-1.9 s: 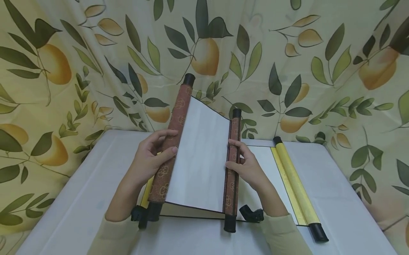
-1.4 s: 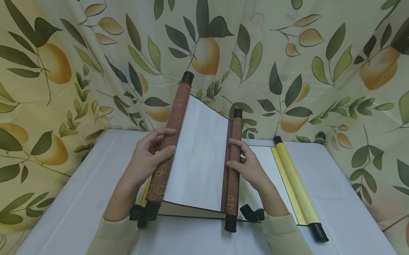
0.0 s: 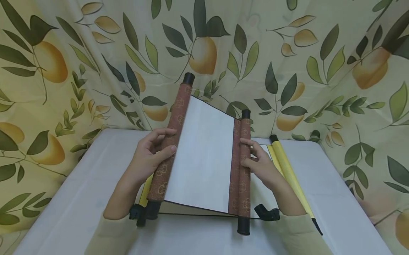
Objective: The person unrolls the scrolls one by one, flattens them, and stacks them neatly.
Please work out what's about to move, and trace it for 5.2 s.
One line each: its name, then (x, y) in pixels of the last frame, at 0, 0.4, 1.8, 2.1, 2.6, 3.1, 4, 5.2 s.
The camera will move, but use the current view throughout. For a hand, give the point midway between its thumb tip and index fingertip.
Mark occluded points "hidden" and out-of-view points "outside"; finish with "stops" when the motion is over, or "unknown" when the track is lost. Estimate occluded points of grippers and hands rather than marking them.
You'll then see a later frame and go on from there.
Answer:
red-brown scroll with white paper: (203, 157) (209, 162) (210, 172) (210, 172) (209, 173) (208, 174) (204, 174) (201, 175)
left hand: (182, 140) (187, 148) (182, 166) (182, 169) (179, 170) (176, 170) (170, 168) (161, 166)
right hand: (248, 150) (255, 153) (258, 156) (259, 156) (260, 156) (262, 157) stops

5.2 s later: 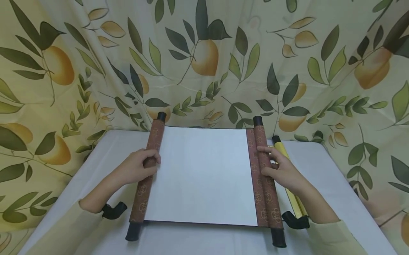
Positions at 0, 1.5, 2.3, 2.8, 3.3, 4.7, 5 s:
left hand: (164, 166) (159, 165) (153, 165) (149, 165) (145, 163) (143, 163) (141, 166)
right hand: (266, 158) (271, 160) (271, 160) (271, 160) (272, 161) (277, 163) (276, 163)

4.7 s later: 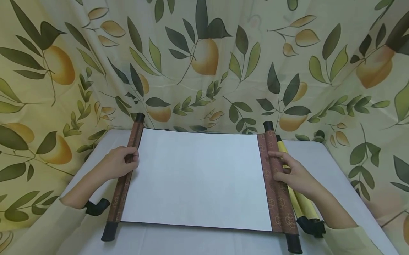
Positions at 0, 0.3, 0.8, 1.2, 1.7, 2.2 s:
right hand: (278, 163) (277, 163) (278, 163) (274, 165) (266, 163) (264, 163)

